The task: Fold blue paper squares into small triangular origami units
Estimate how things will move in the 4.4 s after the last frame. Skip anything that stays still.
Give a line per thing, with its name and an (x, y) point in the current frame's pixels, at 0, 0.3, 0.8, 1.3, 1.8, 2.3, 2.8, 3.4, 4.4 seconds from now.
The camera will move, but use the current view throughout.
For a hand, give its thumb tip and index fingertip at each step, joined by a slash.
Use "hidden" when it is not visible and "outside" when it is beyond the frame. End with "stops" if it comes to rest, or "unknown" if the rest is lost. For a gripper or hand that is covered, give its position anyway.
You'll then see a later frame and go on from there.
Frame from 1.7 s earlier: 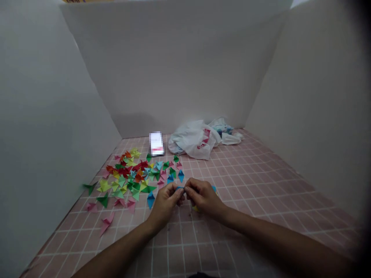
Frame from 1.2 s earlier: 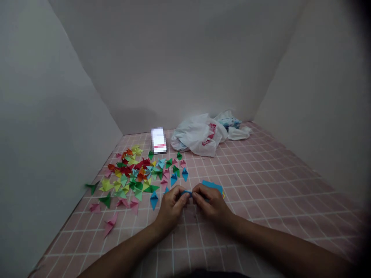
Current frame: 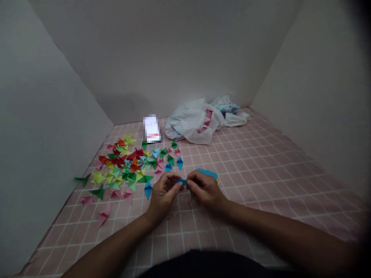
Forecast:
right hand: (187, 182)/(189, 186) (187, 183)/(187, 180) (185, 184)/(185, 179) (187, 182)/(185, 179) (187, 182)/(185, 184) (188, 182)/(187, 183) (189, 182)/(188, 184) (187, 184)/(184, 186) (189, 183)/(189, 185)

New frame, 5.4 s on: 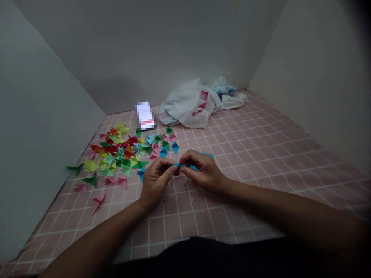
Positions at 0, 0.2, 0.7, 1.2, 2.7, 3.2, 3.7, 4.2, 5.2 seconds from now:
small folded blue origami paper: (179, 165) (179, 165) (177, 166) (176, 166) (177, 165) (179, 165) (180, 168) (180, 169) (177, 174)
right hand: (180, 167)/(181, 168) (180, 167)/(182, 167) (180, 168)/(179, 164) (180, 166)/(180, 165) (179, 165)/(182, 166) (180, 163)/(185, 166) (180, 162)/(186, 168) (179, 165)/(184, 170) (178, 175)/(188, 178)

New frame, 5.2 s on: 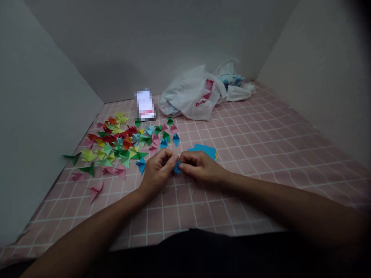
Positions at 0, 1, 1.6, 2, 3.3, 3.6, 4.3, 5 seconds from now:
small folded blue origami paper: (177, 166) (178, 164) (184, 162) (183, 163) (177, 156) stops
left hand: (179, 157)/(175, 162) (182, 156)/(176, 163) (188, 165)/(184, 174) (187, 166)/(183, 173) (179, 158)/(177, 159) stops
right hand: (178, 167)/(189, 170) (179, 163)/(186, 170) (183, 156)/(190, 166) (184, 156)/(193, 167) (184, 158)/(183, 164) (182, 159)/(181, 161) (182, 159)/(181, 162) (178, 159)/(181, 155)

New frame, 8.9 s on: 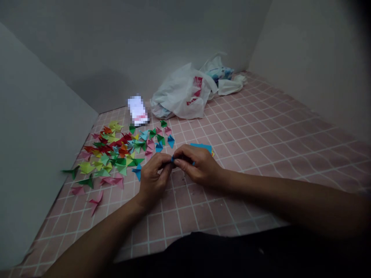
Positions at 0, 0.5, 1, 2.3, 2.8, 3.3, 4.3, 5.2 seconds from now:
small folded blue origami paper: (173, 160) (173, 161) (175, 156) (173, 158) (175, 158) (174, 163) (178, 169) (177, 171)
left hand: (172, 163)/(175, 164) (171, 163)/(175, 165) (170, 163)/(172, 165) (172, 159)/(167, 159) (173, 161)/(170, 160) (174, 162)/(167, 161) (177, 165)/(172, 164) (177, 164)/(172, 164)
right hand: (175, 162)/(176, 164) (178, 162)/(177, 167) (180, 154)/(183, 156) (177, 161)/(184, 163) (179, 163)/(187, 170) (176, 160)/(188, 173) (173, 162)/(178, 162) (173, 161)/(179, 164)

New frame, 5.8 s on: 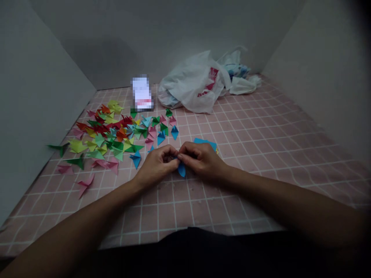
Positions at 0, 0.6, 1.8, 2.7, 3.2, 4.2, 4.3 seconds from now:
small folded blue origami paper: (181, 168) (176, 153) stops
left hand: (181, 161)/(179, 160) (173, 152)/(166, 152) (180, 152)/(175, 152) stops
right hand: (179, 156)/(182, 160) (178, 157)/(181, 152) (177, 154)/(180, 152) (178, 152)/(181, 152) (178, 153)/(182, 152) stops

